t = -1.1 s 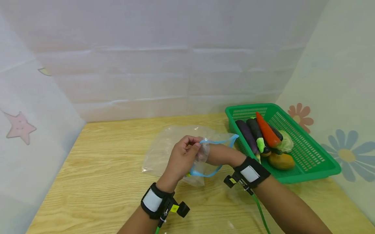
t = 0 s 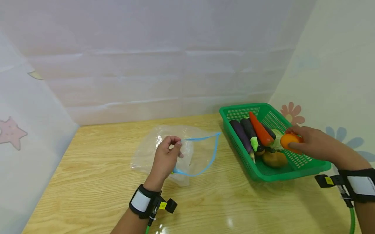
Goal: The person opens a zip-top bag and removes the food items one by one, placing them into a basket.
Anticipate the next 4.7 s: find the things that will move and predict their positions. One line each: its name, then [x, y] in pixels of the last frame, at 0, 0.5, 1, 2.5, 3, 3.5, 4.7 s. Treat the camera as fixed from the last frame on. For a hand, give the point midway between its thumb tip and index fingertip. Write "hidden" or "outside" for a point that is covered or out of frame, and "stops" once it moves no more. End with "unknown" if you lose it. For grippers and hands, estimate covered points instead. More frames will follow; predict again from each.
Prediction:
clear zip-top bag with blue seal: [174, 153] [173, 153] [172, 155] [181, 146] [186, 144] [186, 145] [172, 144]
orange fruit: [291, 142] [296, 155] hidden [291, 162] stops
left hand: [185, 143] [184, 143] [185, 145] [171, 165] [175, 172] [177, 173] [150, 170]
right hand: [289, 140] [292, 151] unknown

